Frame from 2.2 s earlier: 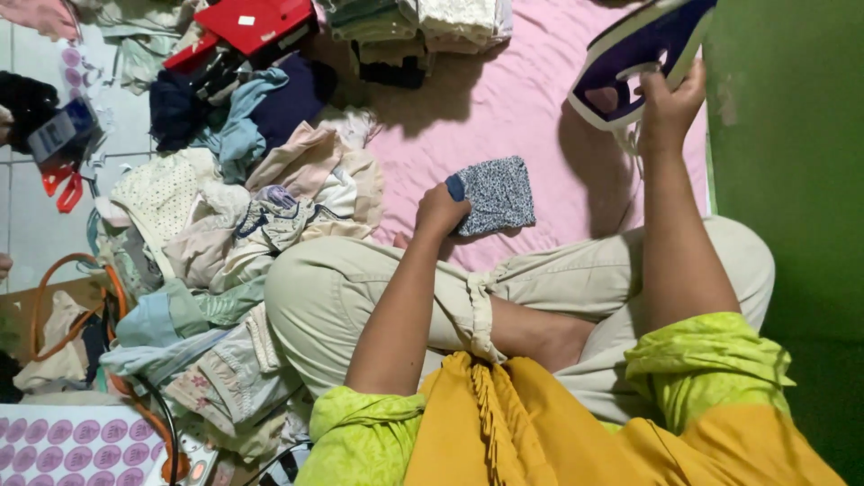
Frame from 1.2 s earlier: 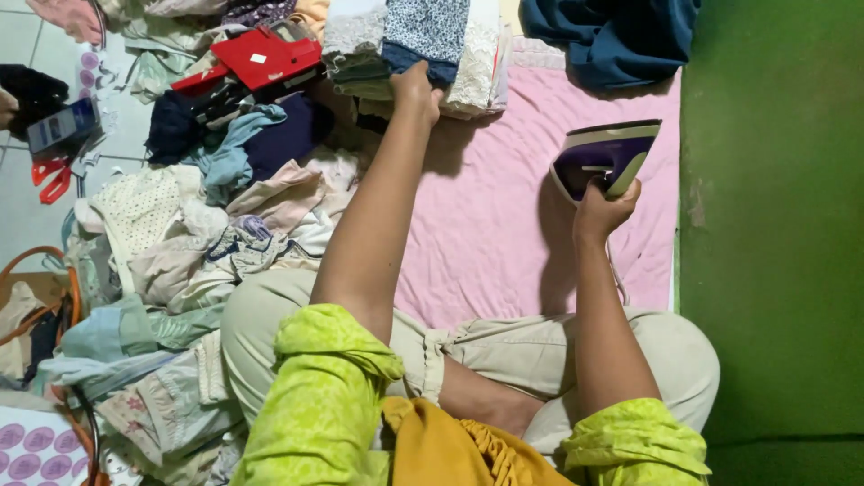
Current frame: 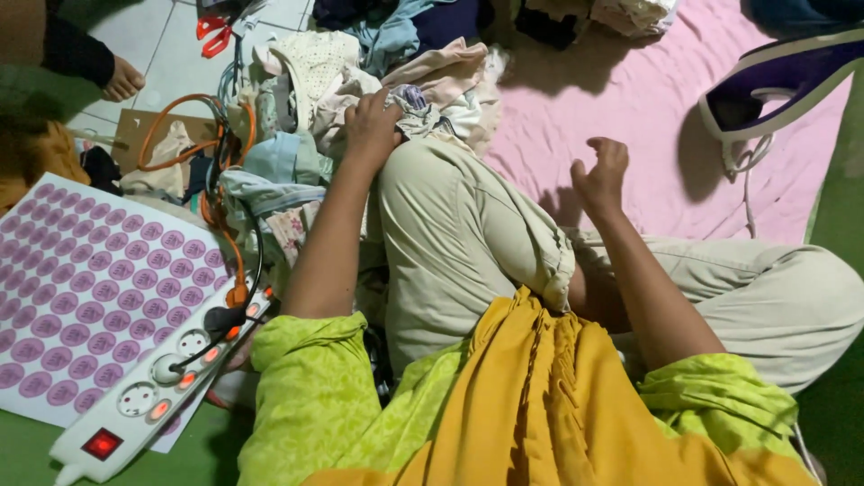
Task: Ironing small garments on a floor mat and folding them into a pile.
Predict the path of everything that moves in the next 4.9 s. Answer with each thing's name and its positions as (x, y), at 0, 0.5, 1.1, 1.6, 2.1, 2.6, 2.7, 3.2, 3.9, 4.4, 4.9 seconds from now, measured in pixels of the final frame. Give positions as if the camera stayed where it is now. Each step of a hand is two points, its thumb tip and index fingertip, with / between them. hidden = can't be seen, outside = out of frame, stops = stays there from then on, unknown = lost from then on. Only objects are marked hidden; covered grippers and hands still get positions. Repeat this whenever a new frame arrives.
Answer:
purple and white iron: (776, 85) (776, 85) (776, 85) (776, 85) (776, 85) (776, 85) (776, 85) (776, 85) (712, 97) (648, 123) (657, 123)
cream dotted underwear with navy trim: (412, 121) (512, 85) (614, 132) (637, 121) (625, 145) (621, 143) (626, 144) (638, 141) (635, 136) (608, 137) (611, 130)
left hand: (399, 135)/(398, 116) (509, 50)/(510, 59) (562, 55)/(573, 55) (551, 163)/(561, 161) (570, 221)/(571, 199) (580, 222)/(571, 210) (584, 221)/(575, 208) (583, 223)/(581, 213) (562, 176)/(593, 163) (558, 192)/(586, 168) (551, 200)/(592, 163)
right hand: (578, 165)/(590, 145) (509, 140)/(525, 88) (660, 170)/(662, 171) (659, 186)/(664, 169) (665, 181)/(671, 171) (674, 183)/(676, 180) (680, 178)/(684, 174) (688, 177)/(700, 172) (703, 79)/(714, 74) (621, 105)/(643, 108) (632, 109)/(653, 121)

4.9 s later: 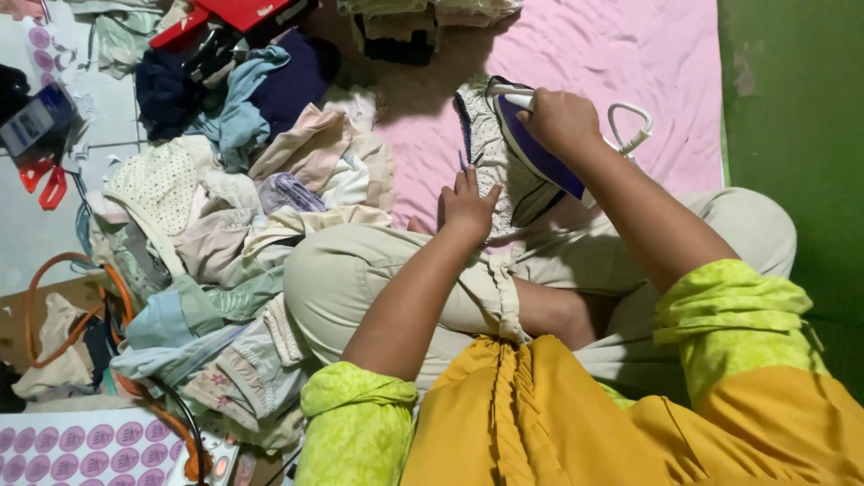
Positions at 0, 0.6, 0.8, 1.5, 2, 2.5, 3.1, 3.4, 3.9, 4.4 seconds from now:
purple and white iron: (543, 138) (558, 171) (552, 177) (575, 164) (639, 131) (663, 46) stops
cream dotted underwear with navy trim: (499, 162) (503, 152) (503, 156) (511, 159) (528, 154) (528, 145) (529, 150) (523, 151) (526, 42) (503, 154)
left hand: (473, 238)/(499, 182) (500, 268)/(507, 230) (495, 258)/(500, 241) (500, 255)/(498, 246) (486, 273)/(499, 243) (492, 236)/(501, 227) (486, 133)/(470, 110) (489, 109)/(463, 91) (467, 61)/(448, 18) (484, 252)/(489, 247)
right hand: (517, 115)/(542, 118) (523, 162)/(549, 153) (523, 169)/(545, 155) (549, 159)/(569, 144) (617, 99)/(657, 110) (671, 45)/(693, 46) (649, 89)/(679, 90) (579, 139)/(606, 122) (599, 59)/(620, 47) (572, 159)/(573, 143)

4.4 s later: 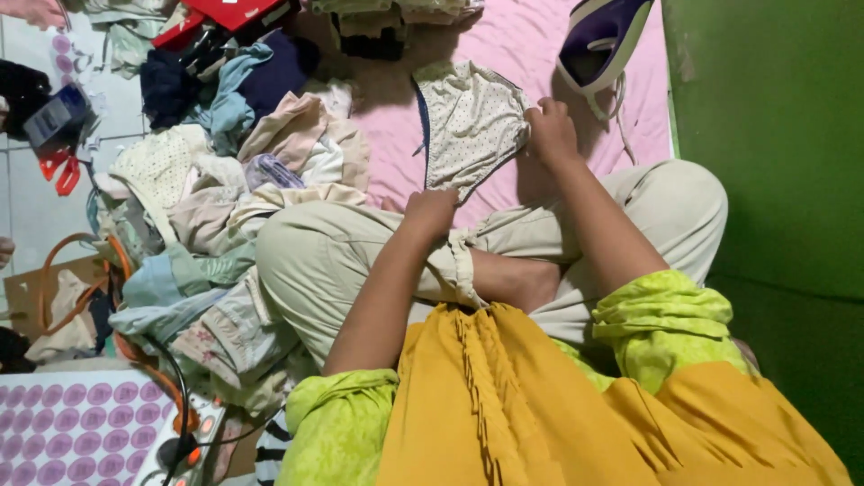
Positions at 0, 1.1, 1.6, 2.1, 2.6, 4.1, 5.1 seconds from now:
purple and white iron: (602, 40) (607, 28) (520, 115) (516, 117) (506, 106) (542, 121) (527, 150)
cream dotted underwear with navy trim: (466, 128) (473, 112) (462, 113) (457, 116) (455, 104) (467, 108) (464, 115)
left hand: (447, 217)/(452, 213) (434, 156)/(436, 143) (437, 131)/(428, 120) (438, 120)/(431, 123) (421, 100)/(418, 107) (441, 133)/(420, 117) (441, 196)/(443, 200)
right hand: (536, 136)/(534, 119) (607, 34)/(632, 26) (505, 101)/(506, 80) (498, 98)/(498, 95) (486, 86)/(485, 84) (544, 98)/(543, 97) (497, 157)/(484, 140)

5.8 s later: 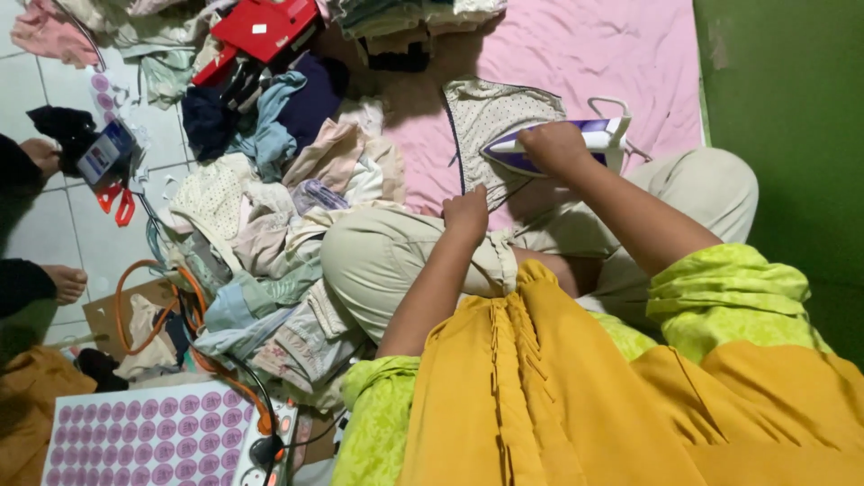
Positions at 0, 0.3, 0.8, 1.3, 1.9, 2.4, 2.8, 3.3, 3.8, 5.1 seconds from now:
purple and white iron: (556, 146) (546, 130) (513, 123) (515, 117) (526, 138) (530, 124) (519, 138) (517, 138) (516, 103) (626, 9)
cream dotted underwear with navy trim: (491, 132) (487, 136) (480, 132) (477, 127) (481, 129) (482, 135) (480, 132) (479, 133) (485, 142) (513, 134)
right hand: (532, 153)/(528, 142) (529, 116)/(530, 111) (495, 116)/(492, 110) (495, 106)/(494, 100) (506, 128)/(505, 120) (507, 110)/(516, 106) (499, 127)/(499, 126) (499, 131)/(499, 121) (499, 90)/(501, 79) (625, 20)/(647, 6)

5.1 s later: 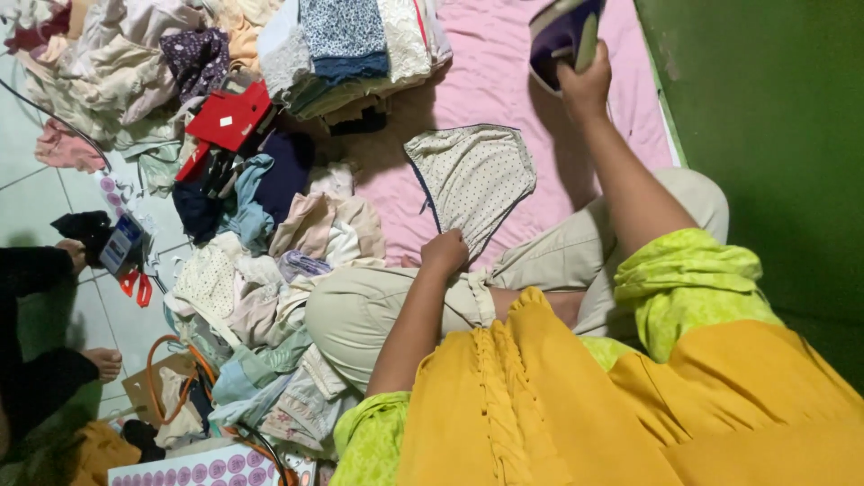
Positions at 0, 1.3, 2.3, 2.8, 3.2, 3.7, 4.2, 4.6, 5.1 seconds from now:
purple and white iron: (564, 43) (562, 58) (562, 58) (562, 58) (562, 58) (562, 58) (559, 66) (512, 157) (496, 165)
cream dotted underwear with navy trim: (473, 182) (465, 199) (476, 185) (474, 189) (472, 184) (466, 176) (470, 173) (460, 191) (450, 184)
left hand: (457, 247)/(461, 246) (405, 168)/(400, 163) (445, 271)/(446, 254) (445, 229)/(439, 220) (416, 154)/(406, 146) (408, 134)/(399, 143) (465, 239)/(468, 213) (462, 260)/(458, 225) (458, 236)/(454, 227)
right hand: (559, 61)/(578, 44) (514, 157)/(519, 150) (535, 192)/(535, 190) (531, 166)/(531, 162) (525, 156)/(520, 148) (523, 154)/(516, 131) (559, 70)/(583, 46) (477, 160)/(489, 148) (465, 158)/(467, 155)

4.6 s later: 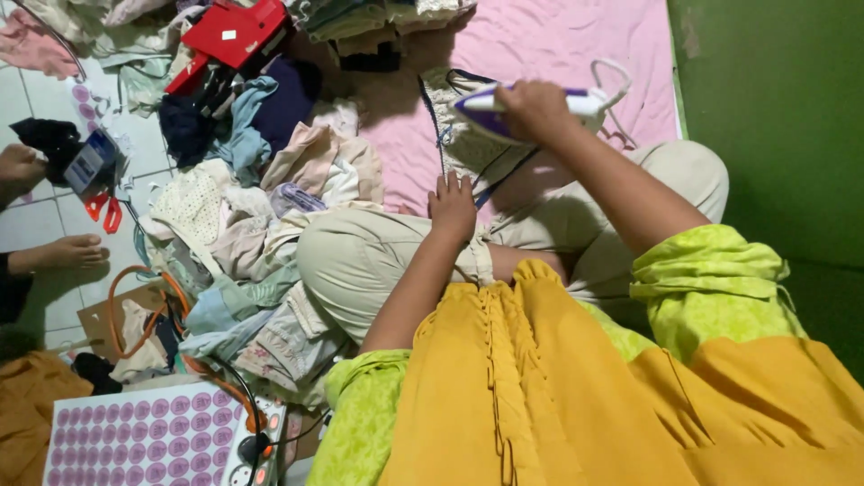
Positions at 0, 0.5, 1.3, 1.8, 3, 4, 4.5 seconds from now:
purple and white iron: (527, 113) (507, 123) (504, 124) (489, 96) (527, 140) (536, 115) (516, 104)
cream dotted underwear with navy trim: (473, 140) (461, 134) (460, 128) (461, 126) (466, 125) (468, 128) (464, 121)
left hand: (465, 211)/(465, 175) (463, 187)/(459, 179) (468, 199)/(465, 174) (469, 196)/(464, 175) (461, 194)/(457, 203) (459, 213)/(453, 184) (465, 198)/(457, 180)
right hand: (496, 106)/(509, 96) (481, 107)/(483, 104) (475, 109)/(480, 110) (455, 89)/(465, 78) (494, 159)/(483, 143) (509, 103)/(524, 94) (497, 87)/(497, 87)

